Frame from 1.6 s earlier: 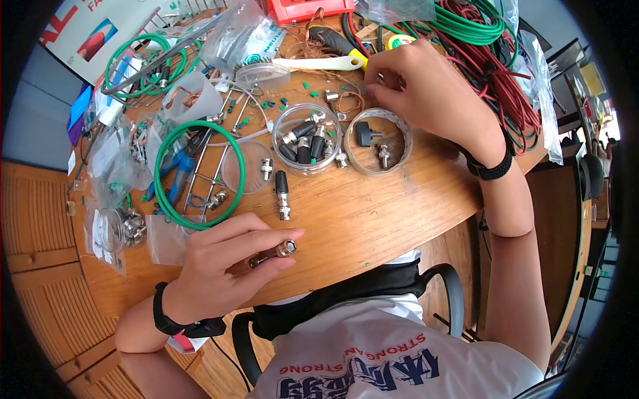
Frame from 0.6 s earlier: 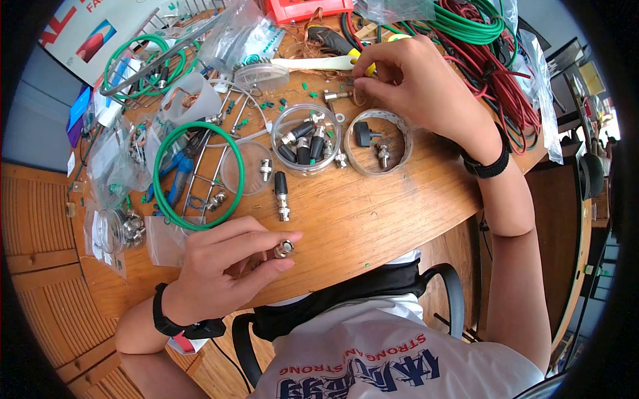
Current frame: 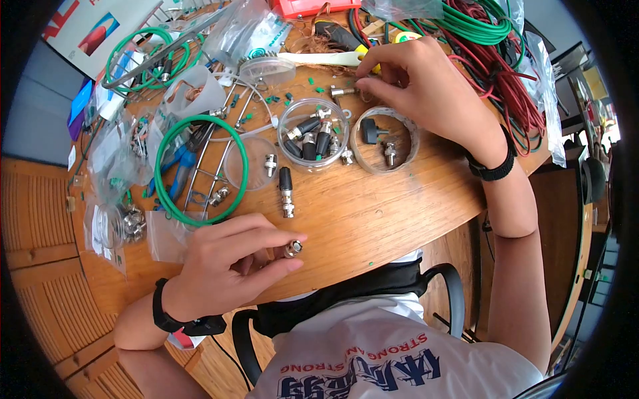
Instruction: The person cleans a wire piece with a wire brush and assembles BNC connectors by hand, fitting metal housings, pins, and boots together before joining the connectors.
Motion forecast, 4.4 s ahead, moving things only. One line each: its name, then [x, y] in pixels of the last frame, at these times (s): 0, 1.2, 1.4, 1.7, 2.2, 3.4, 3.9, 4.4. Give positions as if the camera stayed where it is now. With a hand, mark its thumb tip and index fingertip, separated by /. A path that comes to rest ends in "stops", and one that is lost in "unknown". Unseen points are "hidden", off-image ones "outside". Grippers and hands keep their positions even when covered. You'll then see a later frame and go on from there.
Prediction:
silver metal BNC adapter: [290, 249] [288, 249] [284, 244] [255, 255] hidden hidden hidden hidden
left hand: [292, 262]/[301, 236] [288, 259]/[299, 238] [283, 255]/[296, 237] [259, 265]/[272, 254] unknown
right hand: [371, 85]/[374, 77] [366, 81]/[370, 77] [366, 82]/[370, 78] [366, 83]/[371, 78] [366, 89]/[368, 81] [560, 319]/[547, 338] unknown

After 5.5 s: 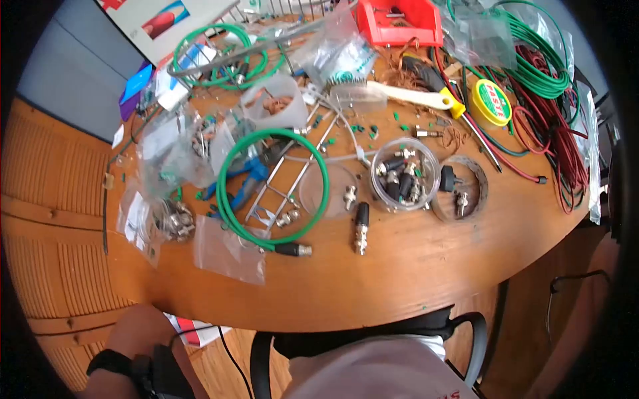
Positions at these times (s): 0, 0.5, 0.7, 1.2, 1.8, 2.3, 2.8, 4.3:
silver metal BNC adapter: hidden hidden hidden hidden hidden [348, 303] [352, 303] [357, 291]
clear plastic jar of connectors: [403, 175] [403, 175] [403, 175] [405, 183] hidden hidden hidden [420, 145]
right hand: [558, 118]/[560, 86] [573, 66]/[558, 28] unknown

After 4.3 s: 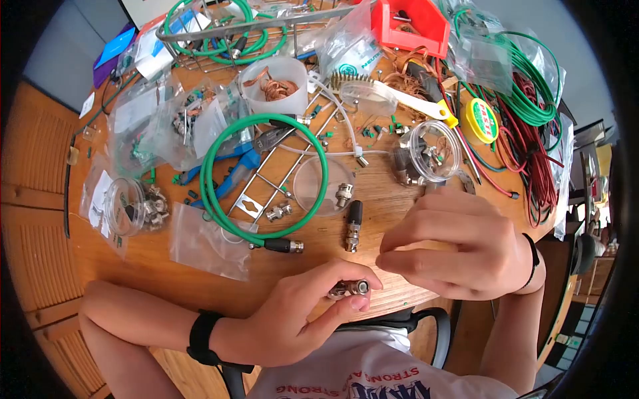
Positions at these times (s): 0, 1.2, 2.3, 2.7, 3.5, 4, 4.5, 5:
small green wire piece: hidden hidden [360, 286] [362, 287] [386, 196] [377, 203] stops
right hand: [400, 263]/[398, 257] [381, 285]/[376, 275] [387, 285]/[386, 270] [386, 282]/[383, 266] [408, 209]/[406, 197] [409, 196]/[413, 184] [428, 181]/[413, 158] [406, 170]/[400, 150]

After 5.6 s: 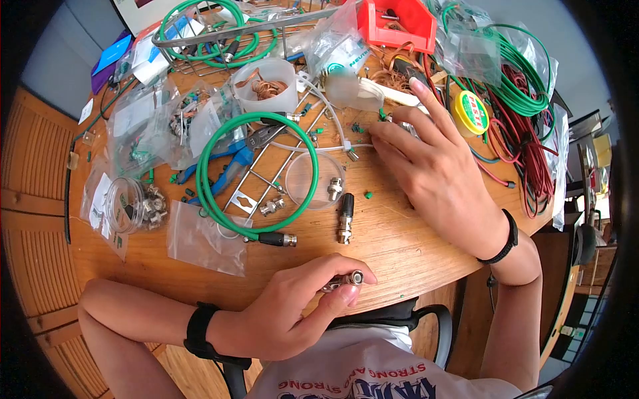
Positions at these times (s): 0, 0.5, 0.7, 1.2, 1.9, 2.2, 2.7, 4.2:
short green wire piece with copper tip: hidden hidden hidden hidden [377, 155] [392, 156] [369, 251] hidden
right hand: [401, 162]/[385, 138] [401, 167]/[386, 143] [402, 166]/[387, 143] [405, 169]/[387, 146] [411, 170]/[392, 159] [408, 169]/[405, 161] [381, 249]/[394, 207] [379, 262]/[371, 258]

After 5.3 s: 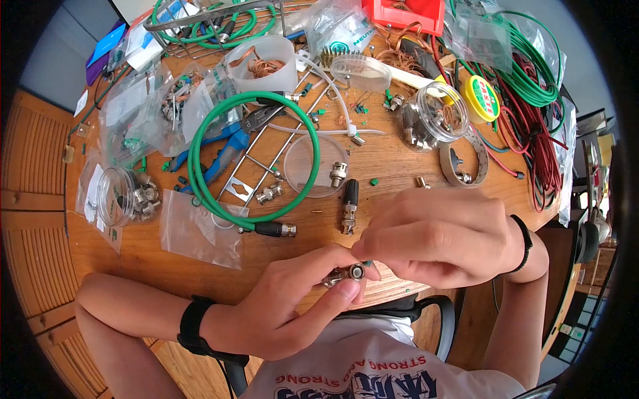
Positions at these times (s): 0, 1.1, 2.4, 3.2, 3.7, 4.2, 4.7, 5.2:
clear plastic jar of connectors: [434, 116] [434, 116] [434, 116] [434, 116] [434, 116] [455, 109] [436, 114] [430, 112]
short green wire piece with copper tip: [367, 262] hidden [378, 171] [379, 151] stops
right hand: [381, 257]/[373, 244] [383, 277]/[373, 252] [396, 186]/[396, 165] [403, 156]/[395, 118] [465, 55]/[447, 51] [456, 102]/[475, 121] [439, 126]/[446, 133] [433, 121]/[435, 120]

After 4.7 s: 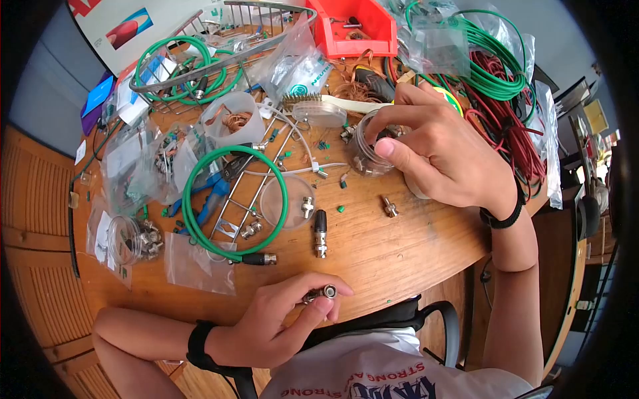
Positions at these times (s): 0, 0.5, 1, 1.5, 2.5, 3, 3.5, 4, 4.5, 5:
silver metal BNC adapter: [321, 293] [322, 293] [322, 293] [323, 293] [323, 293] [323, 291] [331, 283] [329, 279] [332, 284] [332, 284]
clear plastic jar of connectors: [375, 145] [372, 143] [373, 142] [374, 137] [368, 134] stops
BNC connector with black boot: hidden hidden hidden [368, 130] [365, 128] [381, 127] [345, 256] [345, 248] [346, 266] [343, 267]
left hand: [327, 300]/[343, 291] [327, 299]/[343, 291] [327, 300]/[343, 292] [328, 299]/[345, 292] [327, 299]/[343, 290] [327, 300]/[342, 286] [322, 295]/[342, 277] [321, 292]/[334, 278] [323, 294]/[337, 285] [322, 294]/[340, 284]
right hand: [379, 154]/[397, 155] [376, 151]/[386, 145] [371, 151]/[396, 154] [374, 160]/[384, 150] [365, 162]/[369, 144] [384, 160]/[377, 147] [354, 268]/[344, 252] [349, 265]/[342, 245] [354, 279]/[345, 259] [352, 275]/[345, 265]

